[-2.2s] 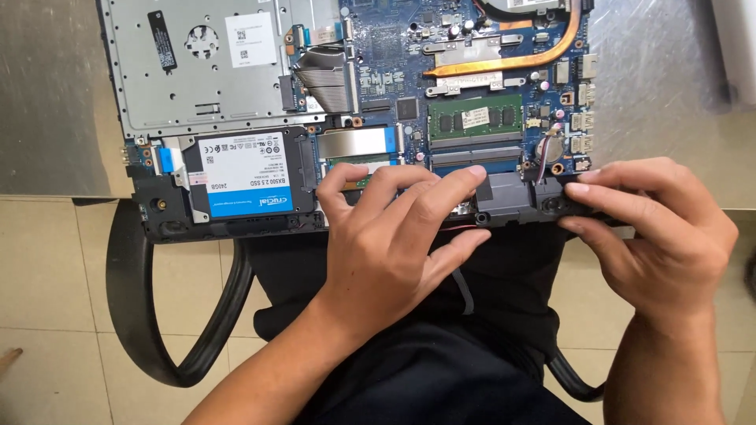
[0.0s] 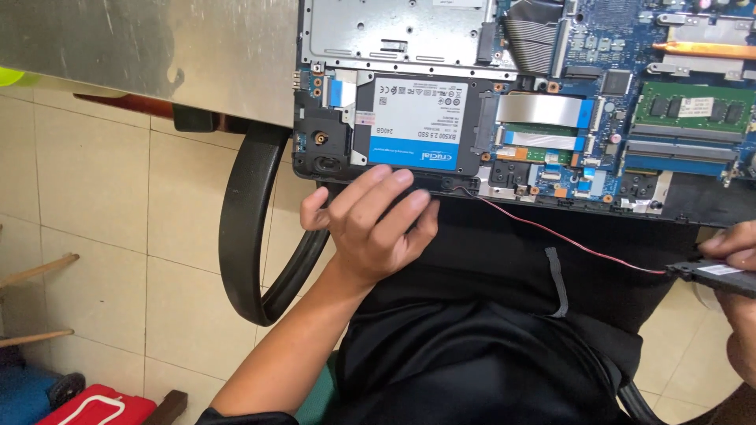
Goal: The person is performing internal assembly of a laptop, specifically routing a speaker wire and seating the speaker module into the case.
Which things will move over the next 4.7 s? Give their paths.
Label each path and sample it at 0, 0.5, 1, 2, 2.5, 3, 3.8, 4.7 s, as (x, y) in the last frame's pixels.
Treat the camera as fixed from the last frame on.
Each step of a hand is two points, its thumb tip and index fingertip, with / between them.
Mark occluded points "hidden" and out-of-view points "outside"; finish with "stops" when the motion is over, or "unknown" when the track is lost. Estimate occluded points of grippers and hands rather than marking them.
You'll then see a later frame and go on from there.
black speaker module: (721, 276) (724, 266) (724, 239) (706, 281) (716, 290) (724, 274) (632, 326) (672, 341)
red and black speaker wire: (567, 240) (580, 234) (590, 197) (579, 183) (545, 206) (570, 204) (566, 201) (555, 218)
left hand: (431, 200)/(424, 194) (440, 202)/(460, 189) (439, 202)/(449, 196) (463, 224)/(460, 196) (440, 203)/(461, 194) (452, 202)/(466, 197) (485, 244)/(488, 202) (478, 223)/(495, 194)
right hand: (722, 260)/(722, 264) (713, 271)/(707, 239) (720, 243)/(685, 223) (662, 280)/(674, 261) (688, 310)/(698, 288) (705, 275)/(708, 241) (571, 344)/(593, 317) (622, 340)/(646, 323)

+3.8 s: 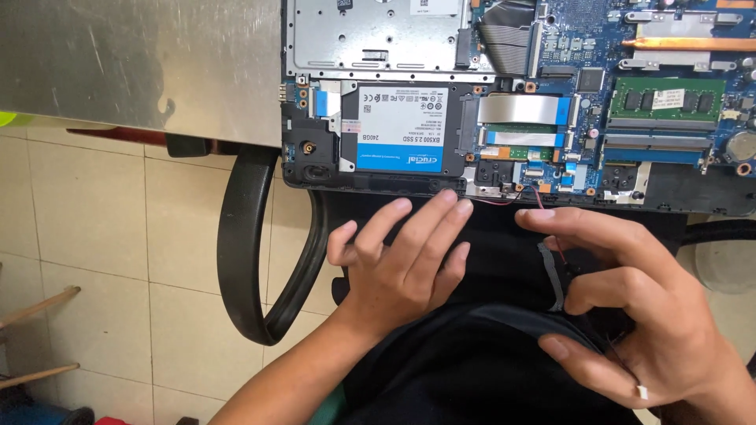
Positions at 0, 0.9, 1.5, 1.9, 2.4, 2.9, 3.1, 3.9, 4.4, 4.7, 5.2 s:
black speaker module: (605, 316) (645, 329) (633, 295) (601, 276) (595, 275) (600, 274) (602, 272) (605, 276) (658, 273) (665, 270) (676, 278)
red and black speaker wire: (537, 198) (530, 215) (542, 205) (527, 201) (539, 199) (533, 200) (530, 202) (543, 206) (561, 208) (570, 206) (578, 206)
left hand: (463, 244)/(464, 204) (458, 224)/(470, 195) (458, 208)/(473, 198) (459, 209)/(475, 195) (481, 222)/(500, 197) (467, 224)/(496, 196) (474, 220)/(495, 194) (493, 232)/(519, 203) (485, 230)/(518, 207) (494, 227)/(529, 203) (523, 254)/(533, 204)
right hand: (549, 337)/(569, 310) (600, 330)/(620, 312) (583, 295)/(592, 260) (553, 272)/(547, 225) (546, 274)/(540, 211) (556, 268)/(554, 212) (556, 264)/(554, 203) (554, 270)/(549, 215) (609, 255)/(605, 216) (613, 249)/(612, 211) (614, 261)/(609, 222)

